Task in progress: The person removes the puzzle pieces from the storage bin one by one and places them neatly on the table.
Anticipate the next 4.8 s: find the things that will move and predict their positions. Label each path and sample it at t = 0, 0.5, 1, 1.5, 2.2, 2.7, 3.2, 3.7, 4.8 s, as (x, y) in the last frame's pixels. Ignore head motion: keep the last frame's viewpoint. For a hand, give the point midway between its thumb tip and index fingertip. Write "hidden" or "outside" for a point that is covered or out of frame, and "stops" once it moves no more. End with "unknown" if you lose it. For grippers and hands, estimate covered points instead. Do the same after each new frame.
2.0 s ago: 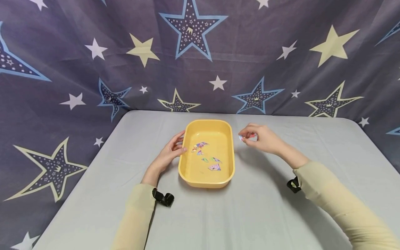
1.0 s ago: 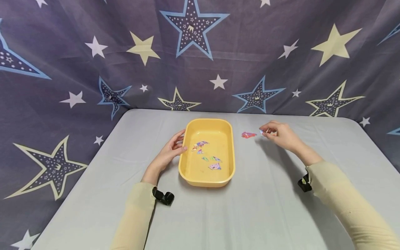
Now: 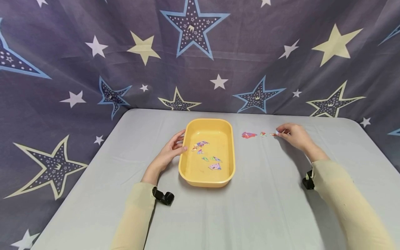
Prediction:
right hand: (274, 132) (276, 134) (276, 135) (277, 134) (261, 127) (241, 131) (223, 140) (208, 149) (200, 160)

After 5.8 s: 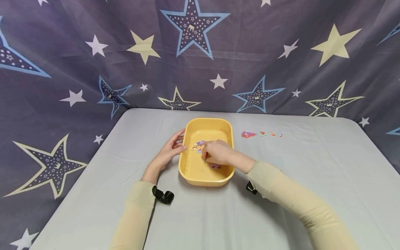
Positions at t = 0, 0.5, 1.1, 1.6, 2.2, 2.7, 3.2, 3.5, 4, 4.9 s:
small green puzzle piece: (204, 159) (202, 158) (207, 146) (224, 133) (246, 131) (261, 131) (275, 131) (280, 131) (286, 134) (288, 135)
right hand: (201, 160) (199, 156) (204, 145) (219, 133) (244, 131) (257, 130) (270, 129) (276, 130) (283, 133) (283, 131)

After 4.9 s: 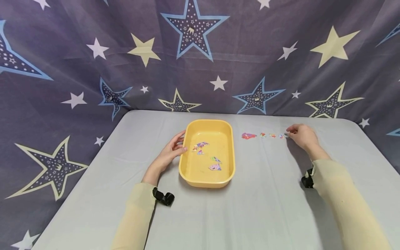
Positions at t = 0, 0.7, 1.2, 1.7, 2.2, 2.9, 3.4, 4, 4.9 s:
right hand: (283, 132) (256, 125) (234, 128) (214, 137) (203, 145) (197, 146) (198, 147) (199, 149) (197, 144)

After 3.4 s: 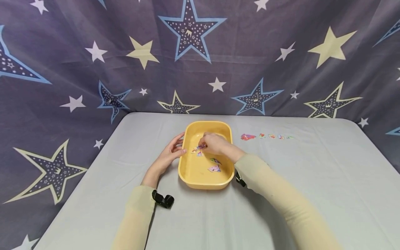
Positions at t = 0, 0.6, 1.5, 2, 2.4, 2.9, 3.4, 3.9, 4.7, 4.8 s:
large purple and yellow puzzle piece: (201, 147) (201, 149) (200, 146) (207, 138) (217, 131) (232, 128) (243, 130) (248, 137) (248, 144) (248, 144)
right hand: (197, 149) (199, 150) (197, 145) (203, 139) (213, 132) (227, 128) (239, 130) (245, 137) (245, 145) (245, 145)

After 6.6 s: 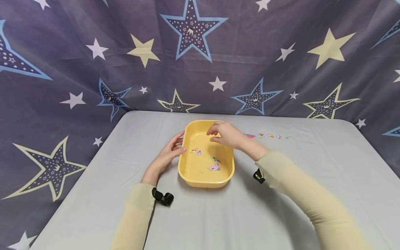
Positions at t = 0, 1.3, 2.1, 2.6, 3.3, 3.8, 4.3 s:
small orange puzzle piece: (194, 151) (195, 151) (197, 152) (198, 152) (206, 148) (216, 141) (228, 134)
right hand: (205, 137) (190, 154) (192, 156) (194, 153) (202, 147) (212, 141) (224, 134)

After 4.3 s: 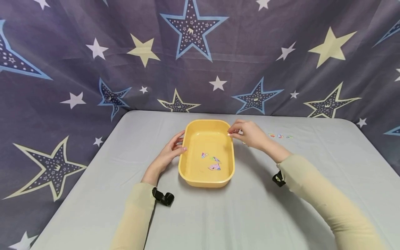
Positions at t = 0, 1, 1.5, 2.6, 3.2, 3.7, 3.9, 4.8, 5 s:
small orange puzzle piece: (229, 134) (254, 136) (259, 141) (260, 143) stops
right hand: (224, 134) (250, 135) (255, 140) (253, 141) (235, 137) (217, 138) (209, 143) (196, 156) (197, 158)

